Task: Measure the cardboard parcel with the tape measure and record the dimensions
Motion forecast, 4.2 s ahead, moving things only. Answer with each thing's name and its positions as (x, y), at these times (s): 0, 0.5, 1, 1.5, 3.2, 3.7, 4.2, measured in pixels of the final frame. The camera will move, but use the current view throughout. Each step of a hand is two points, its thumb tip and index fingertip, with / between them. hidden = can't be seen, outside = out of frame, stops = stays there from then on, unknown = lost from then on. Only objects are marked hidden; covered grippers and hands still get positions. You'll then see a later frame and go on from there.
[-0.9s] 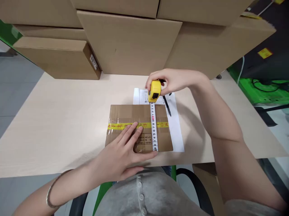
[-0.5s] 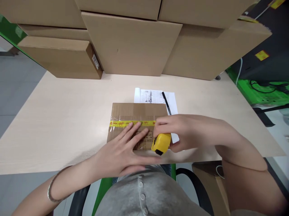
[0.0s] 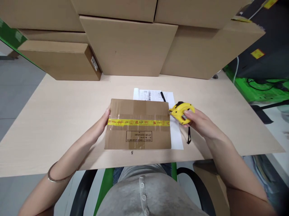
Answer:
small taped SF cardboard parcel: (140, 122) (141, 120) (143, 123) (144, 121) hidden (137, 126) (137, 127)
yellow tape measure: (182, 113) (204, 119) (104, 113) (197, 113) (133, 126) stops
black pen: (164, 99) (164, 99) (164, 99) (164, 99) (164, 99) (170, 96) (189, 111)
right hand: (182, 111)/(179, 114) (203, 121)/(191, 114) (98, 125)/(94, 115) (194, 120)/(191, 104) (160, 97)/(163, 101) (171, 106)/(174, 111) (168, 112)/(173, 113)

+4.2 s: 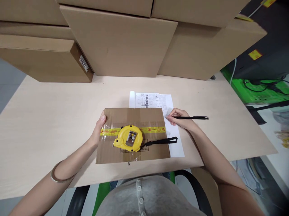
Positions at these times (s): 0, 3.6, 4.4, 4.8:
yellow tape measure: (129, 139) (129, 139) (129, 140) (105, 126)
black pen: (190, 118) (175, 105) (158, 105) (158, 105)
left hand: (107, 113)/(115, 112) (106, 113)/(115, 110) (93, 119)/(112, 115) (88, 118)/(109, 116)
right hand: (166, 117)/(171, 118) (166, 112)/(177, 120) (123, 157)/(129, 133) (104, 139)/(92, 122)

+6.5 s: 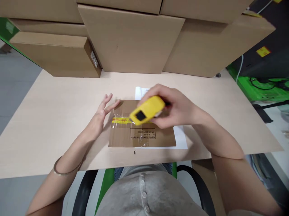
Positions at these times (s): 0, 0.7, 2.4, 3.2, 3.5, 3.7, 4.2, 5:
yellow tape measure: (148, 110) (162, 115) (184, 108) (179, 107) (112, 116) (124, 116) (205, 112) (205, 113)
left hand: (104, 112)/(118, 103) (146, 156)/(160, 146) (116, 111)/(117, 96) (120, 150)/(106, 104) (124, 145)/(104, 109) (123, 147)/(103, 114) (123, 145)/(116, 120) (122, 145)/(117, 119)
right hand: (149, 119)/(140, 107) (167, 118)/(157, 116) (179, 111)/(180, 108) (173, 117)/(175, 88) (117, 123)/(98, 113) (126, 124)/(108, 115) (206, 120)/(201, 105) (204, 121)/(197, 105)

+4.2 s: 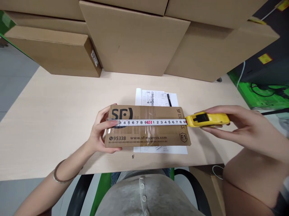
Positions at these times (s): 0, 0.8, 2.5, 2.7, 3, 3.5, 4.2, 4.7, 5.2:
small taped SF cardboard parcel: (148, 126) (148, 126) (137, 127) stops
yellow tape measure: (208, 119) (208, 121) (139, 130) stops
black pen: (170, 102) (170, 102) (170, 102) (171, 106) (176, 101) (196, 116) stops
left hand: (122, 150)/(116, 124) (121, 151)/(117, 124) (117, 110)/(119, 105) (118, 110)/(120, 106) (117, 110)/(119, 109) stops
right hand: (209, 129)/(205, 113) (207, 129)/(201, 113) (171, 97)/(170, 100) (169, 109)/(178, 115) (175, 109)/(176, 116) (170, 117)/(178, 119) stops

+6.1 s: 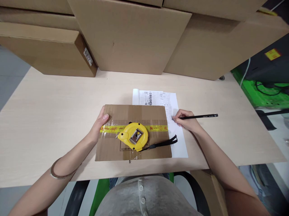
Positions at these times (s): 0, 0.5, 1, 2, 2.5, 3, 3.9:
yellow tape measure: (135, 136) (135, 136) (135, 136) (106, 122) (147, 123) (183, 122) (130, 108)
black pen: (197, 116) (197, 117) (173, 105) (158, 114) (158, 114) (158, 114) hidden
left hand: (108, 113)/(114, 109) (109, 112)/(114, 110) (104, 115)/(106, 103) (86, 115)/(108, 113) (103, 123)/(110, 114) (103, 123)/(110, 114) unknown
right hand: (171, 118)/(179, 121) (172, 118)/(179, 121) (167, 113)/(180, 121) (101, 133)/(97, 115) (146, 130)/(139, 115) (180, 130)/(177, 115) (126, 122)/(125, 109)

